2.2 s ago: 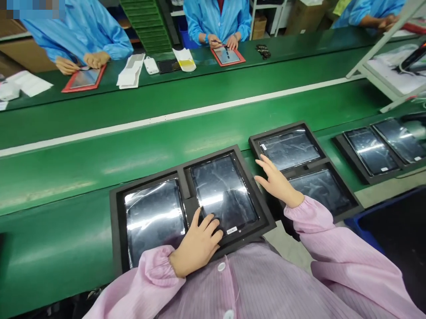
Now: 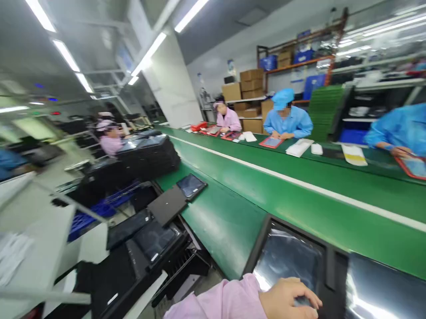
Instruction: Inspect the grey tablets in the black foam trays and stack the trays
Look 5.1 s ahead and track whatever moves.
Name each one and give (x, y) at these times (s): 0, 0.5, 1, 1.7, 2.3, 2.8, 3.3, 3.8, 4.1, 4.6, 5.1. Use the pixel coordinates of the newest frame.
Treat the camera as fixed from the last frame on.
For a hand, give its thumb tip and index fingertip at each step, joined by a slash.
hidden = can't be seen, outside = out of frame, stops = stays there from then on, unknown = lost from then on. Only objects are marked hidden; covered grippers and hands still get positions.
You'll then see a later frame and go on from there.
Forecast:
grey tablet: (290, 264) (284, 243) (286, 273) (299, 286) (317, 307) (299, 290) (300, 286) (301, 288) (302, 290) (297, 283) (301, 299)
grey tablet: hidden hidden (291, 269) (300, 299) (302, 299) (290, 284) (292, 282) (293, 283) (292, 284) (290, 278) (291, 290)
left hand: (317, 316)/(320, 311) (276, 270)/(279, 264) (271, 242)/(265, 229) (273, 284)/(282, 265) (295, 243)/(289, 237) (306, 226)/(307, 222) (306, 231)/(308, 222) (308, 240)/(310, 221) (306, 240)/(309, 220) (295, 242)/(294, 224) (297, 222)/(307, 217)

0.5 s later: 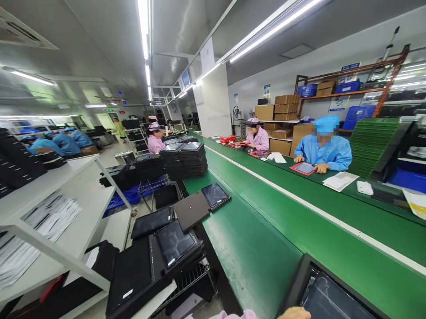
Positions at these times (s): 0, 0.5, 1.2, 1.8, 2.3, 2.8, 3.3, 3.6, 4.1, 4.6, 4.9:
grey tablet: (329, 303) outside outside outside outside outside outside outside outside outside outside
left hand: outside (319, 295)/(306, 273) outside (354, 310)/(340, 297) (378, 293)/(376, 286) (379, 300)/(379, 287) (386, 315)/(383, 287) (382, 315)/(380, 284) (361, 310)/(352, 282) (370, 283)/(381, 281) (367, 265)/(394, 280)

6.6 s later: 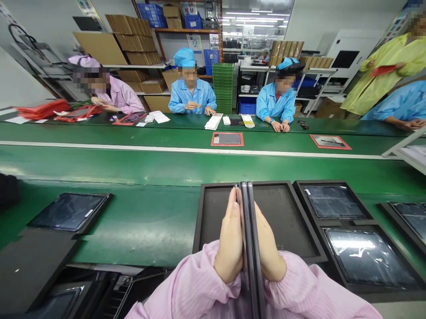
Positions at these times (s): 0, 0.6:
grey tablet: (248, 248) (238, 250)
left hand: (235, 200)/(236, 190) (234, 191)/(237, 193)
right hand: (244, 208)/(239, 191) (244, 209)/(228, 196)

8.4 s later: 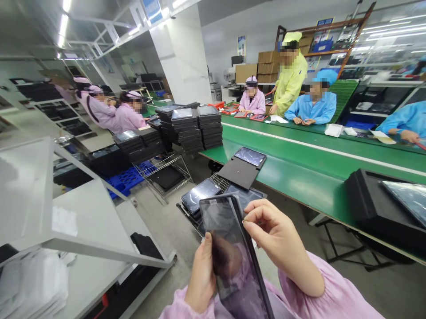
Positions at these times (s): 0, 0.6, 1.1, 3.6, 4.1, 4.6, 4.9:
grey tablet: (407, 198) (407, 198) (407, 198) (407, 198) (422, 211) outside outside
grey tablet: (234, 259) (231, 266) (233, 246) outside outside outside outside
right hand: (246, 222)/(247, 232) (241, 225)/(242, 215) (239, 205)/(247, 216) outside outside outside outside

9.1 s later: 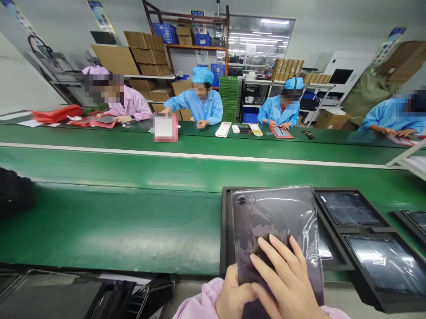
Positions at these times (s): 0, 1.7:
black foam tray: (280, 230) (295, 228)
grey tablet: (276, 244) (267, 216)
grey tablet: (324, 241) (350, 233)
left hand: (262, 288)/(262, 266) (254, 208)/(242, 199)
right hand: (261, 276)/(252, 259) (347, 244)/(341, 244)

